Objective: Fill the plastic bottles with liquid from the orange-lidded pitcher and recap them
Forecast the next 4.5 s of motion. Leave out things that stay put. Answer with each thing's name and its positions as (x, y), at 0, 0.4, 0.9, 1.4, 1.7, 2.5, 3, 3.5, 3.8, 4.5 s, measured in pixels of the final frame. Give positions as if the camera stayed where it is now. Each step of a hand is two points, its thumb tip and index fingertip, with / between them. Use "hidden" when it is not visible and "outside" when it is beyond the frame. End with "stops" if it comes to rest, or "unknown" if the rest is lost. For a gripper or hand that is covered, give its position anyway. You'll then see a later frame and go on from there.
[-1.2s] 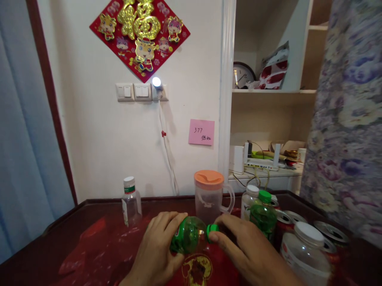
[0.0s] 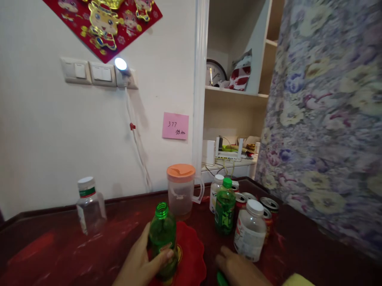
orange-lidded pitcher: (181, 191) (181, 191) (181, 191) (179, 194) (178, 187) (200, 215) (188, 214) (177, 214) (175, 213) (167, 216)
left hand: (170, 246)/(165, 220) (169, 241)/(164, 217) (168, 246)/(164, 218) (169, 252)/(166, 219) (168, 255)/(167, 220) (168, 260)/(167, 222) (170, 262)/(167, 229) (171, 263)/(166, 231) (170, 265)/(166, 232) (168, 270)/(165, 240)
right hand: (228, 284)/(217, 274) (272, 222)/(268, 222) (200, 187)/(204, 172) (195, 177)/(192, 187) (198, 164)/(199, 178) (212, 150)/(226, 159) unknown

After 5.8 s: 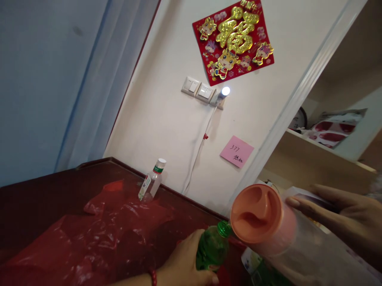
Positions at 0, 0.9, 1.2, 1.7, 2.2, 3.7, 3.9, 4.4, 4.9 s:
right hand: (290, 199)/(287, 197) (292, 199)/(290, 199) (298, 196)/(289, 203) (291, 198)/(289, 199) (292, 197)/(284, 202) (291, 197)/(284, 202) (287, 197)/(282, 204) (289, 197)/(283, 201) (286, 195)/(281, 199)

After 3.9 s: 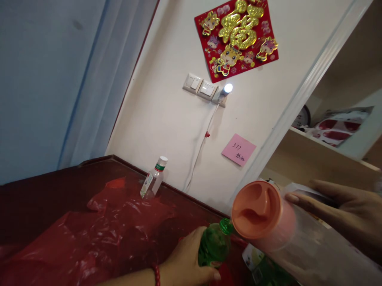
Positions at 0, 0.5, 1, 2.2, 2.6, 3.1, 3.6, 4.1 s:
green plastic bottle: (214, 248) (215, 247) (215, 248) (214, 247) (218, 254) (248, 280) hidden hidden
orange-lidded pitcher: (298, 241) (297, 241) (297, 240) (296, 244) (324, 266) outside outside outside
left hand: (215, 283)/(215, 247) (216, 282)/(215, 246) (216, 282)/(215, 247) (214, 280)/(216, 247) (224, 278)/(219, 230) (228, 253)/(209, 206) (185, 195)/(178, 192) (159, 232)/(154, 220)
right hand: (292, 195)/(285, 202) (293, 194)/(286, 198) (290, 193)/(284, 197) (290, 196)/(284, 200) (329, 200)/(333, 223) unknown

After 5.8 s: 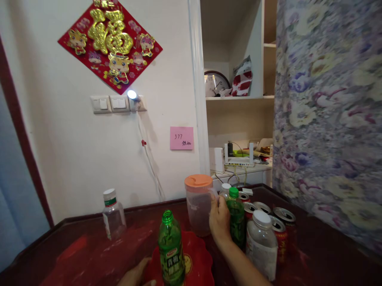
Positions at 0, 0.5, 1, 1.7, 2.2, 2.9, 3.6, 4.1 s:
green plastic bottle: (171, 249) (171, 249) (171, 249) (157, 259) (151, 256) (144, 254) (145, 255) hidden
green bottle cap: outside outside outside outside outside (151, 219) (156, 221) (158, 221)
right hand: (214, 194)/(211, 202) (213, 199)/(209, 201) (209, 208)/(212, 193) (181, 216)/(177, 223) outside (157, 220)/(146, 219) (155, 230)/(152, 217) (153, 227)/(157, 223)

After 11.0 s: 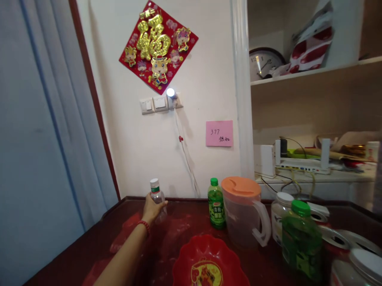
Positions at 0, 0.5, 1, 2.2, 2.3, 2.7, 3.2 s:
clear bottle with green neck label: (158, 203) (179, 197) (210, 234) (210, 234) (209, 232) (200, 237) (204, 246)
white bottle cap: (155, 183) (196, 183) (243, 239) (243, 240) (244, 238) (264, 281) outside
left hand: (160, 192)/(156, 190) (185, 208)/(178, 185) (188, 242)/(211, 215) (191, 242)/(210, 216) (192, 241)/(209, 215) (209, 250)/(207, 217) (214, 270)/(213, 221)

